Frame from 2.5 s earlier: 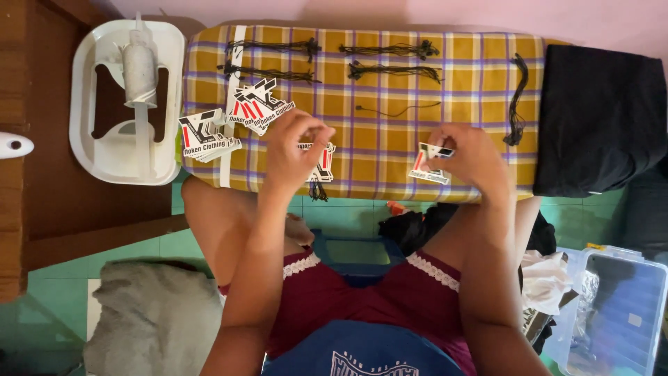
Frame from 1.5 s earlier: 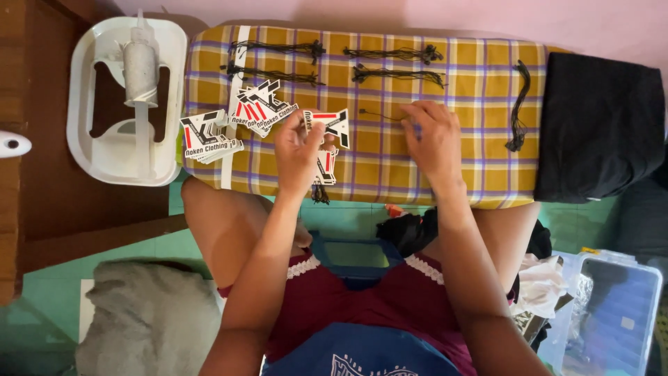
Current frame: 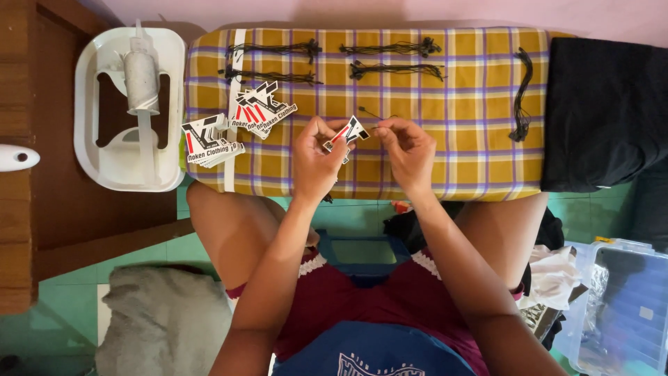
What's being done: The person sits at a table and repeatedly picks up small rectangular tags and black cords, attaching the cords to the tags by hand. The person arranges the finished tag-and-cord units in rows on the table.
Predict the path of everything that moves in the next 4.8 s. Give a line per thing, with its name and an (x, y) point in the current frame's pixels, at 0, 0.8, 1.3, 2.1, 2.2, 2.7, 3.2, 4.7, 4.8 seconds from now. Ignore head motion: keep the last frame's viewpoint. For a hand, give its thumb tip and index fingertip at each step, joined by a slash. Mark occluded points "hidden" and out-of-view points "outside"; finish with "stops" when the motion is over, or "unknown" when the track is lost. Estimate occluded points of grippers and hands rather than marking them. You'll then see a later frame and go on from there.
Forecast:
single white logo tag: (347, 136) (360, 137) (361, 138) (348, 147) (348, 147) (358, 170) (332, 149) (343, 149) (343, 149)
single black cord: (380, 119) (375, 119) (374, 118) (363, 129) (364, 129) (365, 144) (373, 159) hidden hidden
bunch of logo tags with black cords: (316, 167) (316, 167) (316, 167) (316, 167) (316, 167) (316, 167) (316, 167) (301, 173) (301, 173)
left hand: (346, 140)/(340, 140) (363, 147)/(355, 146) (368, 150)/(358, 148) (354, 140)/(361, 141) (352, 142)/(360, 143) (363, 162)/(369, 169) (335, 141)/(342, 143) (310, 191)/(309, 147) (310, 192)/(309, 147)
right hand: (380, 125)/(379, 123) (379, 127)/(378, 130) (377, 129)/(377, 130) (357, 154)/(357, 147) (358, 157)/(361, 149) (367, 182)/(370, 179) (389, 171)/(390, 162) (348, 170)/(345, 164) (347, 171)/(344, 164)

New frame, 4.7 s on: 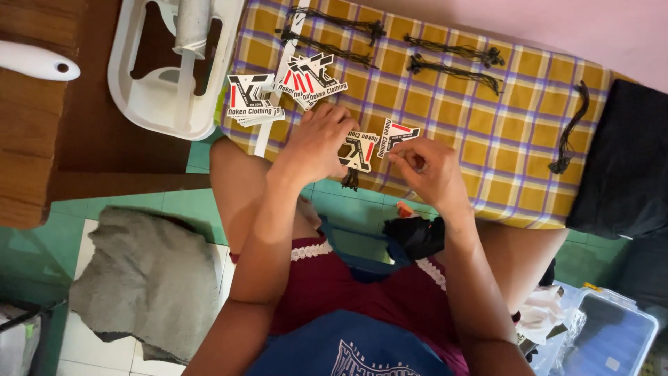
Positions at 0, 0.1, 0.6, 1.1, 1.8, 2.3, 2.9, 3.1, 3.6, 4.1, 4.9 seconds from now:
single white logo tag: (399, 139) (399, 139) (415, 138) (415, 138) (415, 138) (415, 138) (415, 138) (415, 138) (415, 138) (410, 147) (425, 129)
bunch of logo tags with black cords: (358, 153) (358, 152) (388, 145) (410, 151) (407, 141) (399, 131) (381, 115) (373, 110) (375, 110) (372, 110) (420, 132)
left hand: (343, 174)/(353, 130) (343, 175)/(353, 130) (367, 158)/(385, 121) (387, 162)/(412, 106) (408, 153)/(409, 108) (402, 138)/(397, 99) (383, 115)/(370, 82) (373, 109)/(361, 76) (373, 117)/(362, 80) (366, 122)/(359, 82) (418, 148)/(416, 107)
right hand: (391, 162)/(391, 154) (390, 163)/(389, 155) (401, 152)/(398, 140) (409, 153)/(408, 149) (415, 150)/(394, 124) (397, 153)/(396, 118) (392, 148)/(385, 140) (387, 151)/(381, 162) (432, 134)/(436, 131) (406, 158)/(405, 136) (411, 137)/(417, 127)

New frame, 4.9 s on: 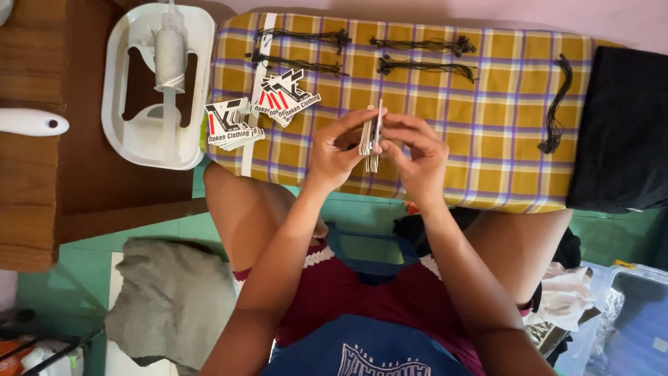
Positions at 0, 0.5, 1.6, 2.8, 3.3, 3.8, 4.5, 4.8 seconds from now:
bunch of logo tags with black cords: (368, 139) (361, 132) (354, 182) (335, 194) (354, 200) (421, 138) (425, 132) (427, 130)
thick stack of white logo tags: (232, 123) (232, 123) (232, 123) (232, 123) (232, 123) (244, 123) (240, 123) (252, 118)
left hand: (386, 151)/(376, 112) (374, 138)/(367, 107) (370, 197)/(358, 162) (330, 210)/(321, 168) (342, 220)/(338, 175) (246, 154)/(242, 84) (251, 155)/(238, 103) (269, 152)/(254, 97)
right hand: (378, 141)/(383, 130) (384, 149)/(388, 108) (369, 181)/(371, 201) (353, 202)/(353, 216) (366, 200)/(370, 203) (428, 153)/(436, 148) (440, 141)/(442, 135) (442, 135)/(445, 129)

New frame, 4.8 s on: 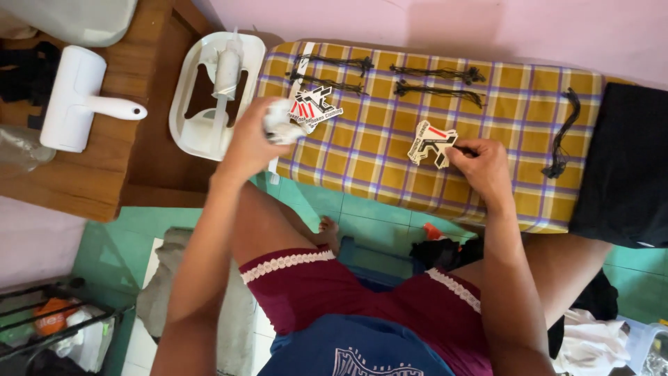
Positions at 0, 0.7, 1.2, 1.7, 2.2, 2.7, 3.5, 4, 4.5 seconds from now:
bunch of logo tags with black cords: (432, 145) (491, 131) (370, 157) (293, 143) (284, 141) (277, 138) (273, 141) (278, 146) (277, 146)
thick stack of white logo tags: (282, 121) (421, 152) (408, 148) stops
long white strap: (292, 94) (292, 94) (292, 94) (287, 107) (274, 112) (279, 106) (279, 110) stops
left hand: (291, 149)/(284, 103) (401, 178)/(431, 134) (326, 161)/(313, 136) (277, 147)/(273, 148) (258, 143)/(249, 137) (267, 150)/(262, 152) (270, 140)/(260, 142) (287, 142)/(277, 133) (284, 142)/(275, 137)
right hand: (445, 151)/(450, 146) (505, 143)/(502, 152) (390, 166)/(396, 160) (308, 154)/(314, 157) (292, 146)/(299, 151) (290, 146)/(300, 151) (335, 171)/(343, 152) (351, 187)/(352, 183) (349, 188)/(351, 183)

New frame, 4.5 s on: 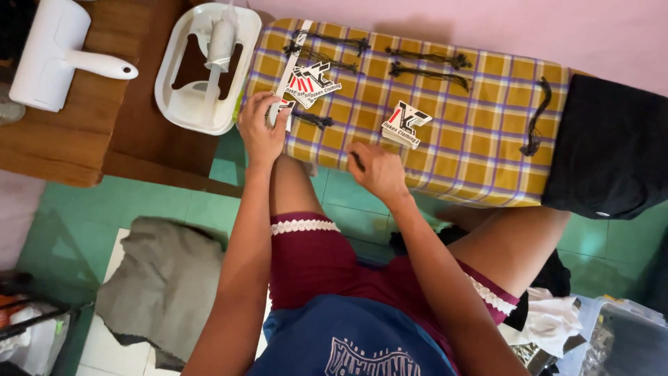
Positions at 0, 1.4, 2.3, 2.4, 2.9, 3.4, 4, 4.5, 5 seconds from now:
left hand: (288, 109)/(278, 104) (288, 108)/(278, 102) (287, 107)/(277, 102) (287, 107)/(277, 101) (290, 106)/(277, 95) (297, 113)/(278, 91) (386, 177)/(380, 179) (326, 113)/(316, 108) (331, 91)/(308, 70)
right hand: (349, 160)/(350, 156) (348, 157)/(349, 153) (348, 156)/(348, 153) (348, 156)/(348, 153) (349, 158)/(351, 155) (403, 142)/(425, 115) (393, 150)/(400, 96) (390, 147)/(399, 92) (393, 152)/(406, 94)

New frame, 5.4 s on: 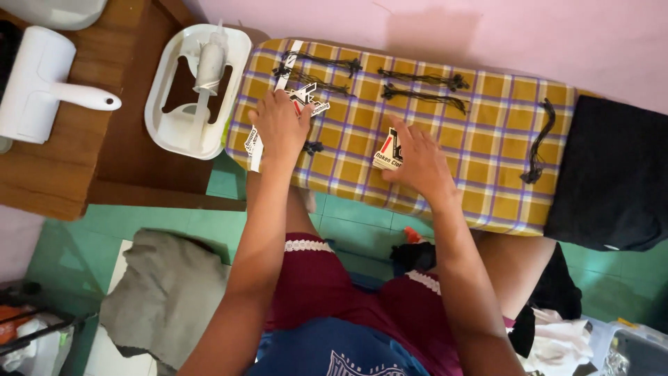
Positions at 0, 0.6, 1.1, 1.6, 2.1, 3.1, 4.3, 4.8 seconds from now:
thick stack of white logo tags: (392, 150) (392, 150) (393, 148) (315, 103) (287, 100) (301, 102) stops
fanned stack of white logo tags: (305, 103) (306, 106) (327, 133) (268, 144) (256, 145) (407, 160) (380, 134) (381, 137)
left hand: (311, 109)/(286, 101) (313, 115)/(285, 95) (335, 140)/(327, 128) (272, 145)/(268, 138) (256, 146)/(258, 116) (402, 157)/(412, 134) (383, 132)/(387, 114) (384, 132)/(387, 115)
right hand: (384, 175)/(391, 116) (385, 176)/(391, 119) (378, 176)/(392, 113) (306, 137)/(312, 74) (292, 126)/(279, 69) (393, 179)/(415, 127) (484, 137)/(484, 126) (490, 133)/(489, 125)

